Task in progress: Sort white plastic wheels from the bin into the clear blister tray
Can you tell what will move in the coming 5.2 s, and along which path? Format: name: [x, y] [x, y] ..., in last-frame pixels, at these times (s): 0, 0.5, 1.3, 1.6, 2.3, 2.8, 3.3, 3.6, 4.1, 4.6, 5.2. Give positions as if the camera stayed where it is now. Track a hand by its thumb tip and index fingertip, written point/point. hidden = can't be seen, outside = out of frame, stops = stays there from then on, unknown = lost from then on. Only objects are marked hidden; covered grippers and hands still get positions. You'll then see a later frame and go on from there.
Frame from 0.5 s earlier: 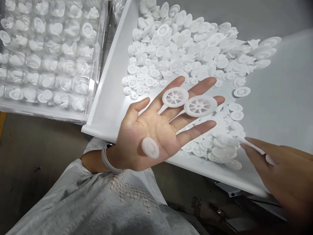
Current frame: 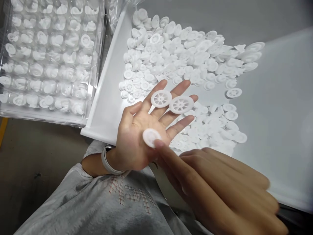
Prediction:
white plastic spoked wheel: [161, 99] [167, 101] [177, 103] [173, 104] [177, 104] [180, 103] [182, 103] [182, 103] [179, 103] [183, 104] [182, 105]
white plastic spoked wheel: [181, 104] [187, 109] [196, 112] [196, 112] [196, 112] [202, 113] [203, 114] [202, 113] [200, 112] [202, 117] [203, 126]
white plastic spoked wheel: hidden hidden [203, 144] [166, 116] [164, 117] [165, 117] [165, 118] [166, 118] [164, 117] [165, 117] [167, 118]
white plastic spoked wheel: [152, 138] [169, 125] [177, 125] [177, 127] [176, 124] [177, 127] [178, 128] [178, 128] [177, 128] [179, 130] [181, 131]
left hand: [145, 101]/[167, 77] [151, 100]/[172, 80] [158, 102]/[188, 84] [153, 100]/[189, 86] [163, 101]/[185, 82] [176, 114]/[188, 84] [170, 109]/[189, 87] [165, 105]/[189, 85] [154, 101]/[187, 84] [156, 99]/[196, 86] [166, 105]/[199, 85]

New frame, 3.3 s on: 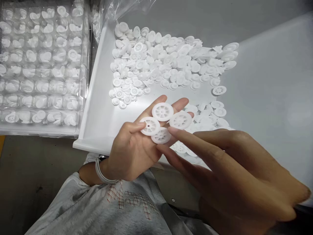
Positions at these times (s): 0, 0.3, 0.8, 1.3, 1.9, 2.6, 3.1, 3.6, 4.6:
white plastic spoked wheel: [162, 112] [162, 112] [159, 111] [163, 113] [161, 114] [167, 114] [164, 109] [157, 106] [152, 107]
white plastic spoked wheel: [180, 121] [180, 120] [178, 120] [182, 123] [182, 132] [185, 124] [180, 121] [174, 117] [169, 117]
white plastic spoked wheel: [161, 135] [161, 135] [160, 136] [162, 138] [163, 139] [165, 141] [164, 136] [160, 138] [156, 138]
left hand: [151, 119]/[167, 95] [146, 114]/[167, 94] [136, 111]/[165, 93] [137, 110]/[172, 96] [146, 115]/[174, 94] [151, 115]/[175, 95] [150, 114]/[172, 95] [144, 111]/[166, 90] [140, 114]/[160, 94]
right hand: [166, 142]/[169, 129] [160, 141]/[165, 127] [163, 144]/[172, 127] [174, 131]/[184, 114] [176, 138]/[182, 128] [178, 123]/[174, 119] [181, 121]/[182, 112] [162, 136]/[166, 137] [158, 150]/[160, 131]

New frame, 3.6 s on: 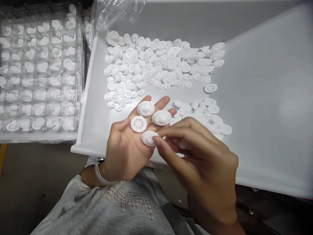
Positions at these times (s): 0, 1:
left hand: [134, 113]/[153, 94] [131, 117]/[147, 98]
right hand: [153, 136]/[155, 137] [150, 149]/[150, 131]

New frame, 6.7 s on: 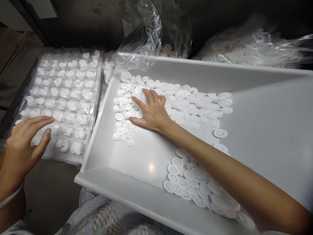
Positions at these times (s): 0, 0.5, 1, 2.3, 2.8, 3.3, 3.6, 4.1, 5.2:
handful of white plastic wheels: [142, 102] [140, 103] [138, 98] [131, 131] [111, 175] [113, 178] [122, 172] [123, 175] [122, 178]
left hand: [50, 134]/[57, 117] [59, 145]/[67, 130] [58, 162]/[69, 148] [118, 153]/[129, 149] [110, 148]/[123, 135] [110, 148]/[118, 135] [114, 151]/[118, 140] [113, 153]/[116, 145] [113, 154]/[116, 148]
right hand: [129, 118]/[132, 99] [130, 109]/[134, 100] [132, 101]/[136, 94] [133, 127]/[127, 130] [106, 181]/[112, 176] [111, 199]/[110, 180] [181, 132]/[183, 109] [196, 93]/[213, 83] [161, 109]/[169, 95]

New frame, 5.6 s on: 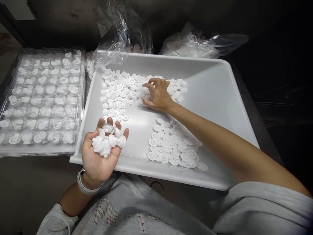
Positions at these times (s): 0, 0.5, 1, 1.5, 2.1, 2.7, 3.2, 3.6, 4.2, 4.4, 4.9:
left hand: [99, 128]/[100, 121] [101, 129]/[102, 122] [96, 127]/[97, 115] [95, 127]/[97, 114] [96, 126]/[98, 115] [96, 127]/[99, 116] [97, 127]/[101, 110] [96, 127]/[103, 109] [97, 127]/[108, 108] [97, 127]/[108, 109] [100, 127]/[112, 110]
right hand: [138, 97]/[142, 85] [166, 86]/[172, 79] [145, 91]/[150, 81] [101, 117]/[99, 109] [123, 107]/[122, 97] [111, 109]/[111, 99] [131, 101]/[134, 89] [132, 86]/[133, 83] [107, 122]/[106, 119] [113, 125]/[106, 126] [119, 129]/[113, 123]

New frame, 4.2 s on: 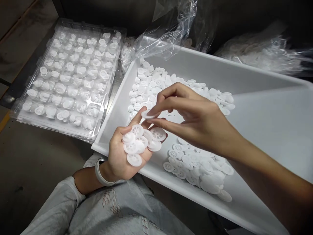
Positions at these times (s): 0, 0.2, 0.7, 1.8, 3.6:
white plastic spoked wheel: [149, 114] [146, 119] [151, 122] [157, 124] [154, 121]
right hand: [150, 121]/[148, 117] [155, 126]/[146, 124] [160, 132]/[155, 124] [162, 133]/[159, 125] [169, 150]/[163, 147]

